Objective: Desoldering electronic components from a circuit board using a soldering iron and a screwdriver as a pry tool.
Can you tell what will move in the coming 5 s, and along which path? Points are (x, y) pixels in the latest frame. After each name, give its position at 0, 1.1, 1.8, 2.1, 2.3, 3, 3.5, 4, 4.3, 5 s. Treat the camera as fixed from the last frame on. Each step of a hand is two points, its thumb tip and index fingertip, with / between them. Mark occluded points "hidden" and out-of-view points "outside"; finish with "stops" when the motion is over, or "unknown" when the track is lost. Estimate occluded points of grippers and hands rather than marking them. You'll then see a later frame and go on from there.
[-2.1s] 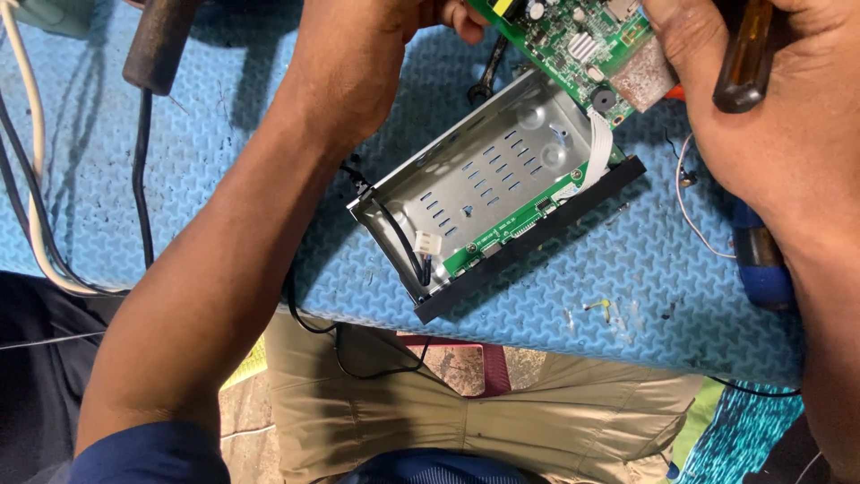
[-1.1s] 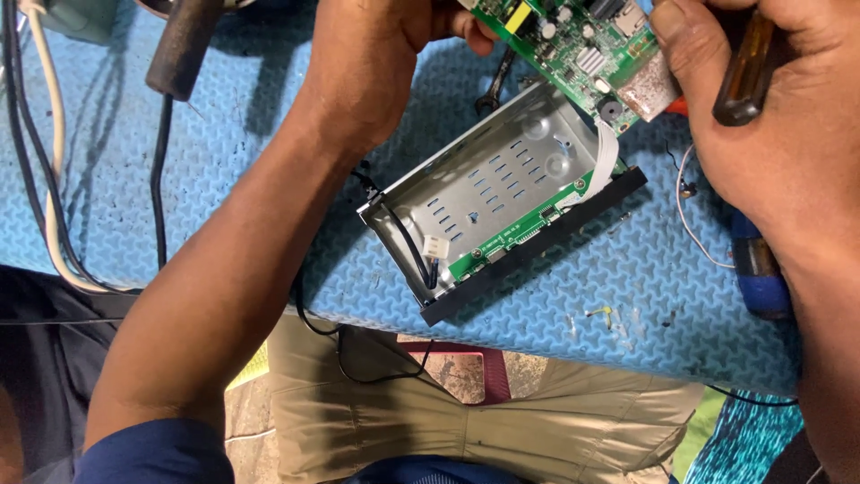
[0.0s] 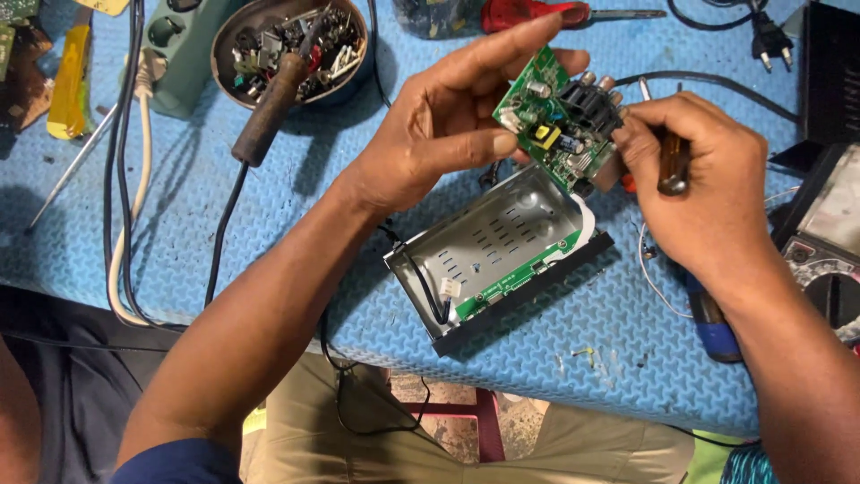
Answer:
green circuit board: (564, 121) (637, 106) (595, 117) (597, 119) (603, 129) (636, 120) (626, 115) (605, 126) (588, 116) (568, 111)
amber-handled screwdriver: (675, 159) (658, 167) (672, 168) (651, 178) (654, 191) (715, 147) (698, 138) (670, 148) (705, 138) (797, 108)
left hand: (521, 145)/(554, 24) (631, 155)/(696, 10) (603, 165)/(620, 25) (614, 179)/(624, 41) (614, 165)/(636, 54) (567, 84)/(599, 78) (566, 138)/(586, 74) (582, 122)/(598, 104) (568, 105)/(575, 105) (533, 84)/(555, 97)
right hand: (622, 126)/(612, 136) (627, 152)/(624, 154) (606, 168)/(620, 108) (565, 219)/(607, 106) (578, 193)/(609, 123) (641, 156)/(643, 167) (634, 133)/(637, 117) (612, 148)/(615, 116) (656, 105)/(648, 106) (735, 102)/(757, 90)

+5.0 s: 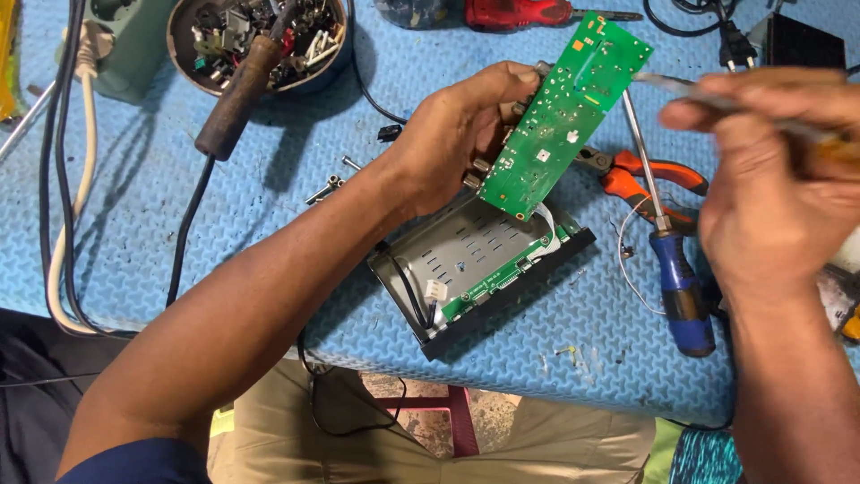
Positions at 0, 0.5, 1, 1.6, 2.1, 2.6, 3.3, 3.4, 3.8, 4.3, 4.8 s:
amber-handled screwdriver: (786, 125) (684, 203) (693, 204) (671, 211) (658, 211) (667, 212) (665, 212) (665, 219) (668, 214) (668, 217) (664, 220)
left hand: (530, 86)/(551, 100) (546, 86)/(548, 106) (543, 89)/(550, 104) (544, 90)/(545, 103) (543, 95)/(546, 107) (531, 94)/(527, 118) (530, 95)/(541, 111) (529, 94)/(540, 113) (529, 95)/(537, 115) (528, 98)/(529, 118) (533, 95)/(541, 114)
right hand: (727, 115)/(750, 105) (610, 153)/(621, 163) (602, 149)/(602, 164) (596, 162)/(593, 170) (593, 158)/(589, 168) (593, 164)/(588, 176) (595, 161)/(589, 172) (594, 163)/(590, 173) (595, 163)/(593, 172) (598, 162)/(594, 173) (602, 160)/(601, 168)

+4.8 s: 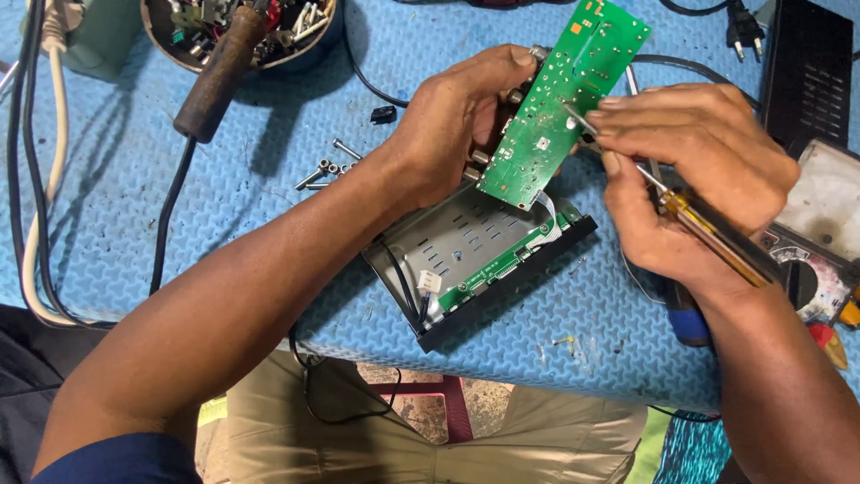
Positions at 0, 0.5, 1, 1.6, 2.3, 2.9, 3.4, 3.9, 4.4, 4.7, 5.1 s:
amber-handled screwdriver: (672, 202) (685, 185) (700, 182) (686, 198) (687, 199) (679, 204) (671, 207) stops
right hand: (607, 137)/(605, 147) (614, 128)/(607, 133) (621, 127)/(615, 132) (618, 137)/(610, 144) (616, 135)/(610, 142) (602, 146)/(598, 154) (594, 146)/(593, 156) (595, 147)/(592, 162) (592, 150)/(591, 159) (592, 153)/(588, 163) (594, 147)/(592, 156)

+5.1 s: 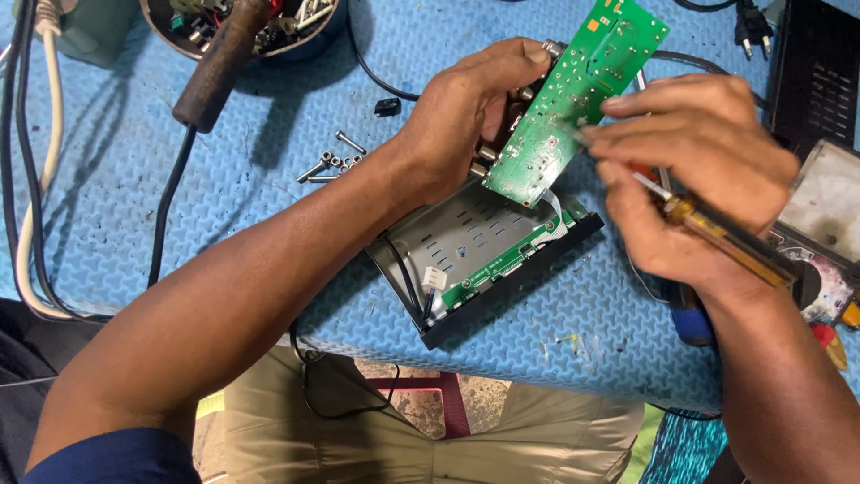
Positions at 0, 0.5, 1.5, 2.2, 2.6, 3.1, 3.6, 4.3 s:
amber-handled screwdriver: (681, 210) (668, 211) (701, 187) (692, 198) (682, 209) (690, 202) (658, 223) (660, 209)
right hand: (609, 143)/(606, 153) (599, 151)/(594, 159) (610, 134)/(607, 142) (604, 143)/(601, 146) (599, 144)/(602, 158) (605, 138)/(604, 148) (596, 154)/(586, 166) (591, 144)/(586, 158)

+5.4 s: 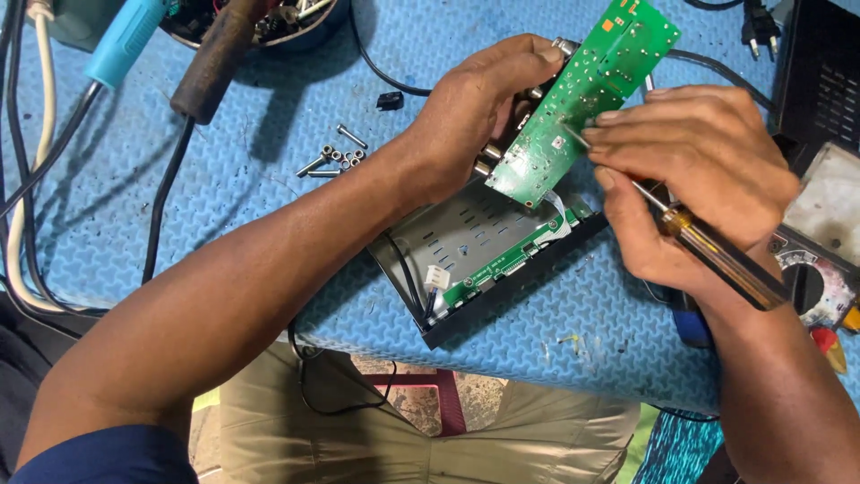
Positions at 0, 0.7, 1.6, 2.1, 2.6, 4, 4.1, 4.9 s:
amber-handled screwdriver: (676, 221) (685, 216) (685, 206) (673, 212) (669, 213) (690, 213) (681, 220) (674, 220)

